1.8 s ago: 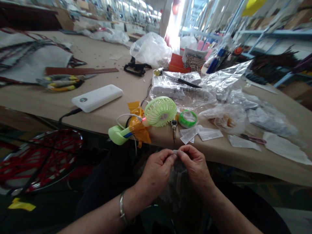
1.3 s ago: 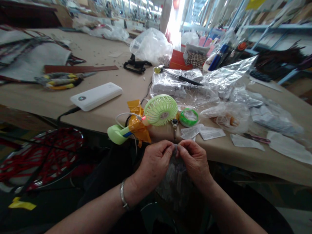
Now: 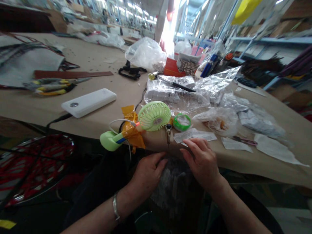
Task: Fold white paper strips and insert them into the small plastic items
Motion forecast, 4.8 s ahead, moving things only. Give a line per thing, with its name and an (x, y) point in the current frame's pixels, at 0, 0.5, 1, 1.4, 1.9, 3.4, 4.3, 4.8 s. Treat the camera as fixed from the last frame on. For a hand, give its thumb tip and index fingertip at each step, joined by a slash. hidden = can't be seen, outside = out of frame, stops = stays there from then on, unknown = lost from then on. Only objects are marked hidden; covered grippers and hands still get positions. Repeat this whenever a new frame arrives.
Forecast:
white paper label strip: hidden (180, 141) (183, 166) (184, 170) (189, 169) (189, 176) (181, 181) (179, 187)
left hand: (166, 160)/(170, 159) (173, 166)/(176, 171) (191, 159)/(191, 161) (189, 160)/(191, 163) (195, 161)/(198, 164) (194, 168)/(198, 169) (187, 170)/(191, 173) (189, 176)/(190, 185)
right hand: (183, 151)/(181, 145) (182, 146)/(178, 146) (193, 173)/(188, 165) (204, 151)/(201, 146) (194, 183)/(189, 183) (197, 185)/(192, 185) (195, 176)/(193, 164) (184, 176)/(176, 164)

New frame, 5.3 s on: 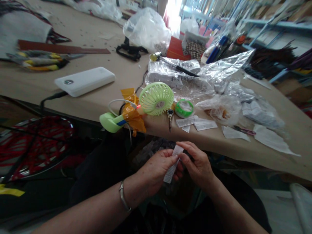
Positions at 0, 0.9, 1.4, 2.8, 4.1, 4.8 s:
white paper label strip: (173, 164) (169, 142) (169, 137) hidden hidden hidden
white paper label strip: hidden hidden hidden (184, 121) (183, 152) (187, 153)
left hand: (182, 157)/(182, 162) (170, 146)/(174, 150) (167, 137)/(171, 140) (161, 148)/(164, 148) (190, 146)/(190, 147) (196, 147)/(195, 148)
right hand: (182, 154)/(176, 145) (172, 142)/(173, 144) (172, 137)/(172, 140) (183, 133)/(181, 124) (206, 138)/(203, 135) (190, 163)/(185, 162)

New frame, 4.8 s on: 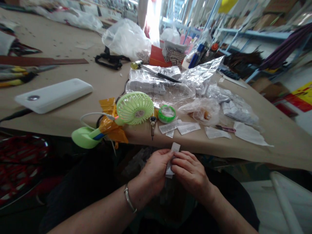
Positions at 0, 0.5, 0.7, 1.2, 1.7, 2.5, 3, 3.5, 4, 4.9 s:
white paper label strip: (173, 159) (172, 163) (172, 163) (172, 161) (170, 158) (170, 171) (165, 174) (163, 175) (160, 172) (154, 147)
left hand: (180, 153)/(180, 154) (177, 155)/(178, 156) (177, 155)/(178, 157) (179, 155)/(177, 156) (175, 153)/(174, 156) (177, 158)/(180, 165) (174, 163)/(174, 172) (173, 164)/(173, 173) (167, 161)/(169, 170) (152, 151)/(155, 153)
right hand: (176, 170)/(171, 170) (207, 147)/(211, 135) (213, 146)/(210, 139) (177, 173)/(171, 172) (172, 176)/(165, 175) (176, 155)/(177, 158) (171, 163)/(166, 152) (170, 163)/(165, 152) (170, 159)/(168, 149) (156, 147)/(156, 150)

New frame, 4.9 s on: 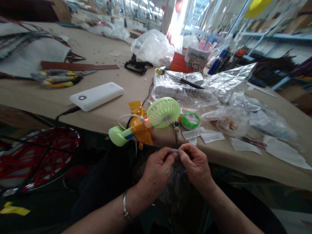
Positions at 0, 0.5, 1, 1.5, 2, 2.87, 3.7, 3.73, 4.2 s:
white paper label strip: hidden hidden hidden (193, 132) (195, 138) (193, 168) (198, 172) (199, 171) (196, 173)
left hand: (176, 155)/(179, 158) (175, 149)/(178, 153) (175, 146)/(177, 152) (171, 155)/(173, 152) (179, 160)/(181, 165) (199, 161)/(198, 163) (205, 163)/(208, 164) (206, 164)/(208, 165) (201, 164)/(201, 166)
right hand: (180, 152)/(180, 155) (181, 149)/(180, 151) (181, 146)/(180, 149) (191, 148)/(191, 138) (196, 146)/(191, 143) (213, 151)/(209, 143) (201, 182)/(195, 182) (201, 181)/(195, 182) (234, 156)/(242, 144)

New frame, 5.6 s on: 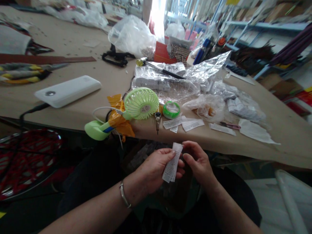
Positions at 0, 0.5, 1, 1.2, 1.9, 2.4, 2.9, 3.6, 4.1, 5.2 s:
white paper label strip: (172, 162) (174, 174) (168, 169) (168, 169) (165, 169) (162, 163) (160, 145) (157, 139) (157, 138) hidden
left hand: (178, 152)/(181, 155) (182, 163)/(186, 167) (176, 160)/(178, 165) (175, 160)/(178, 166) (172, 158)/(174, 164) (168, 155)/(170, 163) (159, 147)/(163, 149) (155, 138)/(158, 142) (155, 136)/(158, 141) (152, 156)/(156, 158)
right hand: (184, 157)/(182, 147) (182, 167)/(174, 159) (176, 159)/(173, 146) (175, 157)/(172, 147) (173, 155)/(171, 146) (169, 149)/(170, 151) (163, 144)/(163, 147) (161, 138)/(160, 140) (160, 137)/(160, 139) (171, 117)/(171, 109)

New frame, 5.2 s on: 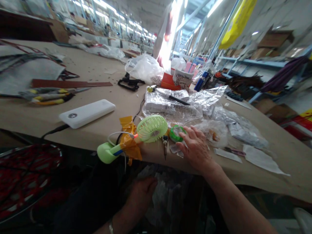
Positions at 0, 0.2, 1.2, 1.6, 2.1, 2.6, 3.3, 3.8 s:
white paper label strip: hidden hidden (182, 147) (182, 149) (181, 182) (181, 195) (185, 192) (184, 193)
white paper label strip: hidden hidden hidden hidden (202, 147) (202, 148) (200, 156) (203, 157)
left hand: (158, 182)/(161, 185) (157, 184)/(160, 187) (180, 185)/(182, 194) (179, 189)/(180, 198) (184, 171)/(188, 175) (189, 180)/(189, 183) (190, 179)/(193, 182) (189, 180)/(192, 182)
right hand: (179, 141)/(179, 133) (187, 150)/(185, 146) (182, 155)/(182, 158) (185, 160)/(181, 159) (188, 193)/(182, 194) (197, 161)/(194, 154) (197, 162)/(195, 163) (213, 167)/(211, 165)

